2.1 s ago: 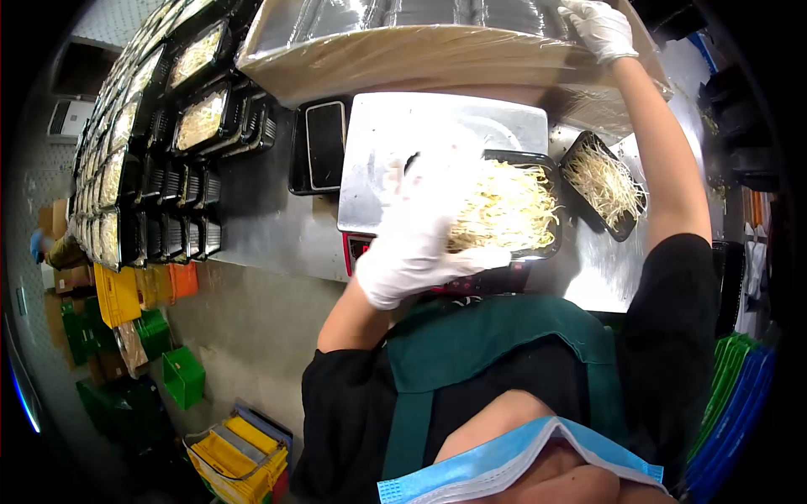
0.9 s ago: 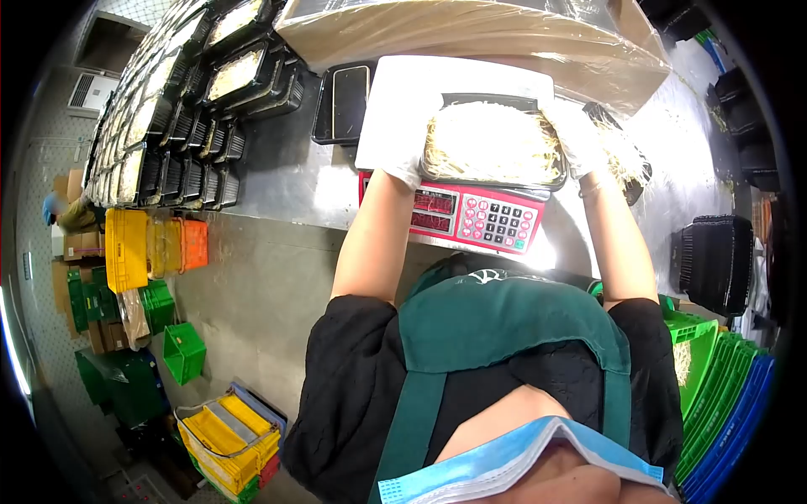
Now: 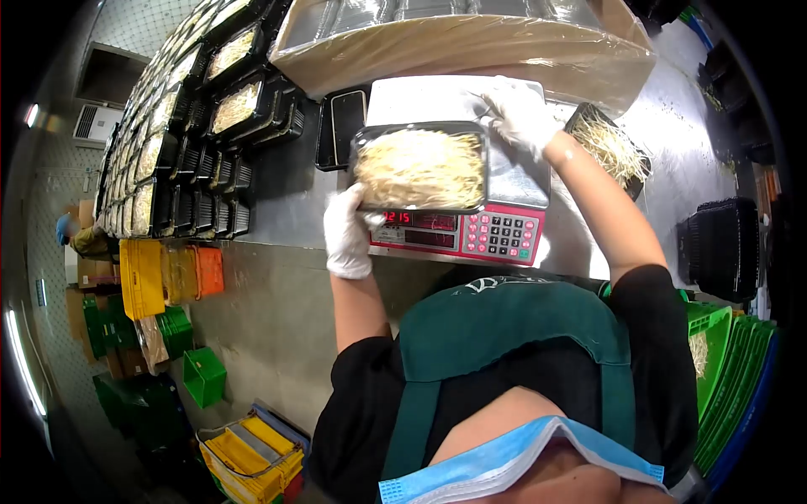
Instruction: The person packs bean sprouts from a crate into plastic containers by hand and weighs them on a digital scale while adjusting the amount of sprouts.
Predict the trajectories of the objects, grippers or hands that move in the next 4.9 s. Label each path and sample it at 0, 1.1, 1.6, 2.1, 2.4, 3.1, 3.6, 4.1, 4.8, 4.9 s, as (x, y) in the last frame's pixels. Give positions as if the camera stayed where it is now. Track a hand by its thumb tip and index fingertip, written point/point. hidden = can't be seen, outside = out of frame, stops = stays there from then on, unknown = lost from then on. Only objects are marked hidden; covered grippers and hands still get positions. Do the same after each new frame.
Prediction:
black plastic tray of bean sprouts: (419, 168) (270, 117) hidden hidden hidden hidden hidden hidden hidden hidden
clear plastic lid: (419, 165) (269, 115) hidden hidden hidden hidden hidden hidden hidden hidden
left hand: (359, 185)/(375, 184) (263, 132)/(274, 124) (328, 128)/(327, 107) (647, 374)/(663, 348) (662, 383)/(678, 371) (661, 379)/(668, 369) (663, 405)/(694, 394) (671, 414)/(669, 403) (637, 407)/(674, 404) (642, 409)/(673, 412)
right hand: (483, 120)/(476, 104) (613, 116)/(598, 92) (601, 300)/(600, 292) (651, 439)/(666, 433) (661, 436)/(680, 430) (668, 449)/(674, 447) (668, 412)/(692, 397) (655, 430)/(661, 414) (637, 432)/(663, 414) (633, 430)/(665, 416)

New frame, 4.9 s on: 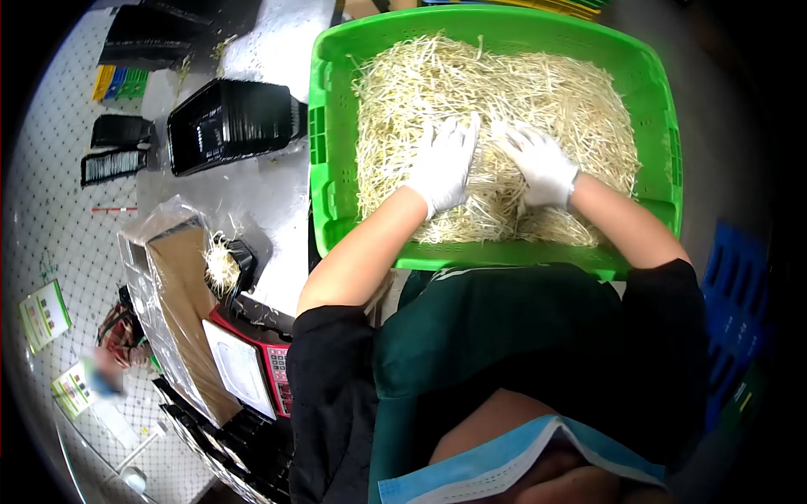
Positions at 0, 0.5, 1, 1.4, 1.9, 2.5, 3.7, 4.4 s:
left hand: (469, 186)/(474, 115) (430, 198)/(434, 129) (426, 173)/(416, 134) (424, 194)/(409, 123) (422, 168)/(401, 120) (445, 202)/(463, 181) (443, 137)/(427, 103) (418, 161)/(397, 107)
right hand: (516, 182)/(490, 123) (583, 153)/(590, 88) (615, 126)/(608, 91) (510, 179)/(505, 105) (555, 142)/(567, 82) (485, 88)/(497, 53) (517, 145)/(494, 86) (502, 124)/(498, 72)

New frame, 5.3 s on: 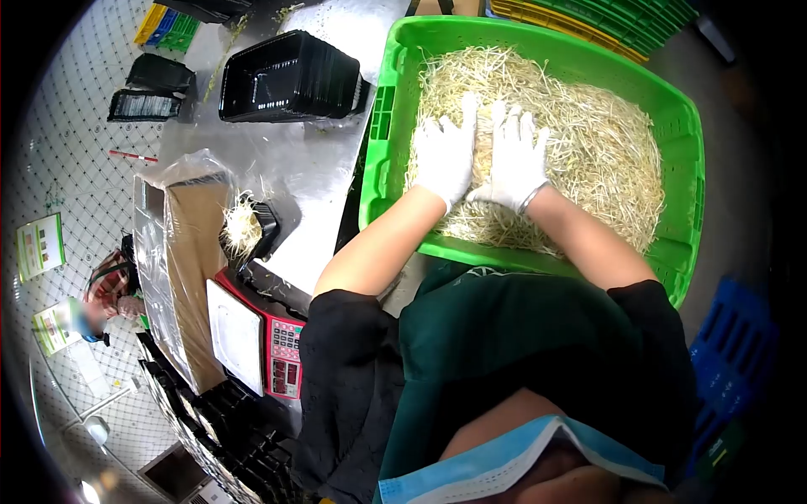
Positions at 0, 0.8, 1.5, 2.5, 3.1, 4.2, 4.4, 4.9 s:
black plastic tray of bean sprouts: hidden (273, 78) (243, 81) (346, 194) (450, 161) (227, 350) (228, 355) (229, 336)
handful of bean sprouts: (485, 151) (543, 118) (535, 108) (553, 132) (584, 161) (225, 352) (226, 346) (228, 331)
left hand: (465, 151)/(463, 98) (228, 92)/(223, 93) (190, 105)/(181, 111) (300, 242)/(292, 206) (418, 182)/(394, 133) (223, 366)/(220, 357) (217, 356)/(213, 345) (222, 339)/(218, 329)
right hand: (483, 187)/(506, 108) (534, 153)/(544, 84) (528, 142)/(534, 76) (553, 162)/(560, 96) (593, 192)/(571, 105) (236, 369)/(216, 353) (234, 358)/(218, 350) (223, 301)/(218, 302)

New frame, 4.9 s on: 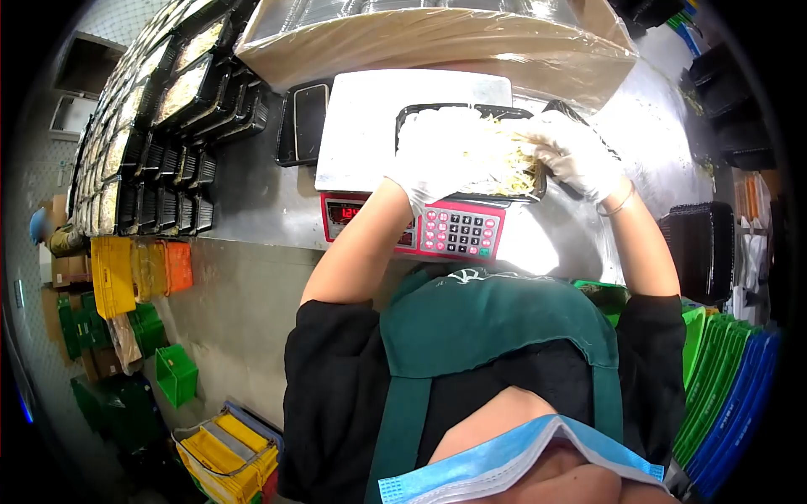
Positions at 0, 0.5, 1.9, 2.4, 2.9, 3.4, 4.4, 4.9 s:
black plastic tray of bean sprouts: (472, 152) (470, 151) (405, 168) (441, 151) (456, 146) (455, 145) (440, 153) (456, 143)
handful of bean sprouts: (485, 154) (466, 153) (419, 167) (455, 151) (473, 148) (471, 146) (442, 150) (456, 143)
black tray with loose spare sprouts: (574, 141) (574, 141) (574, 141) (574, 141) (573, 147) (557, 156) (566, 146) (566, 146)
left hand: (488, 157)/(493, 138) (407, 162)/(399, 129) (412, 196)/(395, 139) (455, 176)/(443, 130) (470, 170)/(458, 134) (469, 168)/(453, 128) (442, 154)/(434, 113) (400, 161)/(387, 123)
right hand: (542, 154)/(526, 132) (521, 130)/(506, 106) (514, 164)/(516, 139) (560, 206)/(558, 190) (580, 139)/(578, 126) (565, 164)/(571, 138) (466, 156)/(458, 105) (571, 139)/(575, 84)

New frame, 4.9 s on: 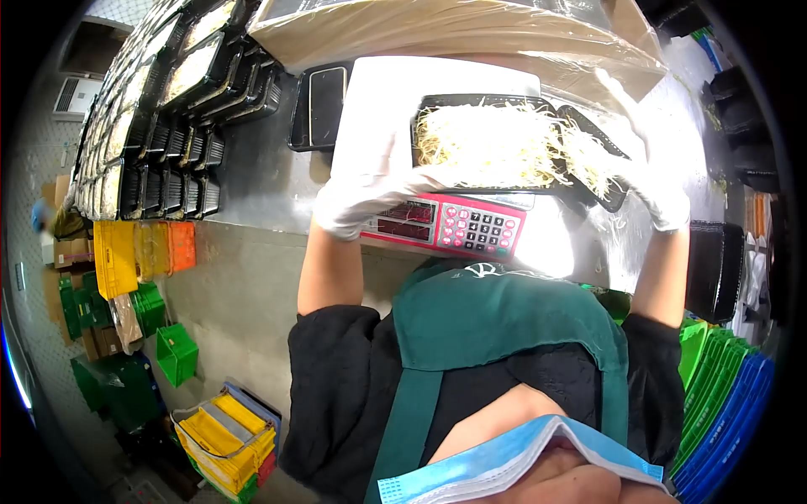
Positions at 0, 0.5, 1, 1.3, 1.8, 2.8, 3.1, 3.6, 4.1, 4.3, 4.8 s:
black plastic tray of bean sprouts: (489, 144) (478, 152) (489, 145) (494, 146) (486, 141) (483, 149) (483, 149) (489, 143) (475, 130) (472, 131) (476, 145)
clear plastic lid: hidden hidden hidden hidden hidden (453, 148) (489, 156) (489, 141) (475, 128) (471, 128) (476, 143)
handful of bean sprouts: (489, 144) (497, 144) (506, 149) (507, 148) (508, 142) (476, 156) (476, 156) (489, 146) (470, 131) (474, 132) (477, 147)
left hand: (430, 158)/(418, 116) (502, 163)/(496, 110) (517, 168)/(523, 141) (506, 174)/(511, 139) (513, 184)/(502, 125) (308, 116)/(361, 89) (433, 127)/(437, 106) (433, 101)/(429, 90) (425, 81)/(418, 61) (459, 99)/(443, 68) (351, 114)/(373, 121)
right hand: (607, 152)/(613, 95) (495, 140)/(497, 113) (554, 157)/(547, 123) (621, 156)/(619, 141) (509, 153)/(509, 95) (551, 201)/(532, 167) (566, 118)/(564, 92) (536, 105)/(528, 103) (497, 96)/(509, 56) (489, 101)/(496, 51) (584, 154)/(589, 124)

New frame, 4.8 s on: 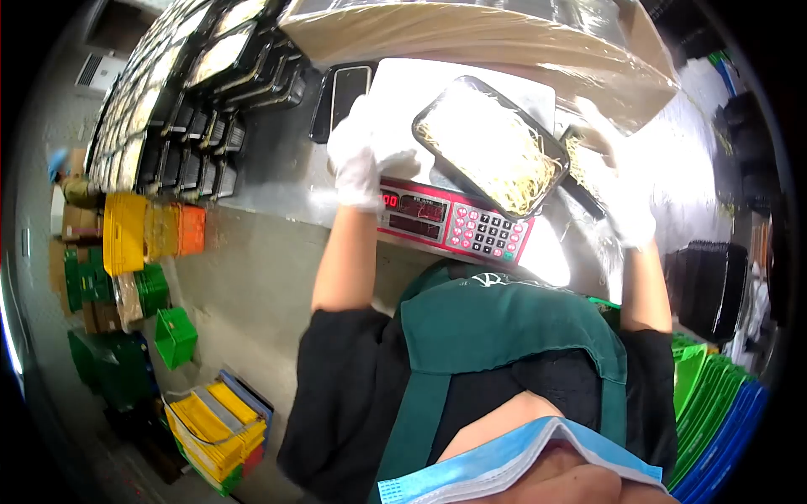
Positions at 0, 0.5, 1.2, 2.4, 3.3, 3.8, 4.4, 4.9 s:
black plastic tray of bean sprouts: (490, 147) (468, 154) (215, 28) hidden hidden hidden hidden hidden
clear plastic lid: (490, 145) (469, 152) (212, 25) hidden hidden hidden hidden hidden
handful of bean sprouts: (490, 149) (468, 154) (212, 26) hidden hidden hidden hidden hidden
left hand: (374, 108)/(394, 117) (449, 173)/(455, 179) (202, 23)/(214, 23) (566, 404)/(582, 397) (630, 404)/(639, 403) (631, 407)/(640, 403) (612, 405)/(611, 375) (598, 400)/(594, 378)
right hand: (592, 162)/(599, 134) (549, 231)/(578, 204) (637, 159)/(638, 148) (567, 401)/(607, 348) (636, 413)/(646, 418) (637, 419)/(641, 416) (650, 416)/(649, 403) (638, 417)/(639, 400)

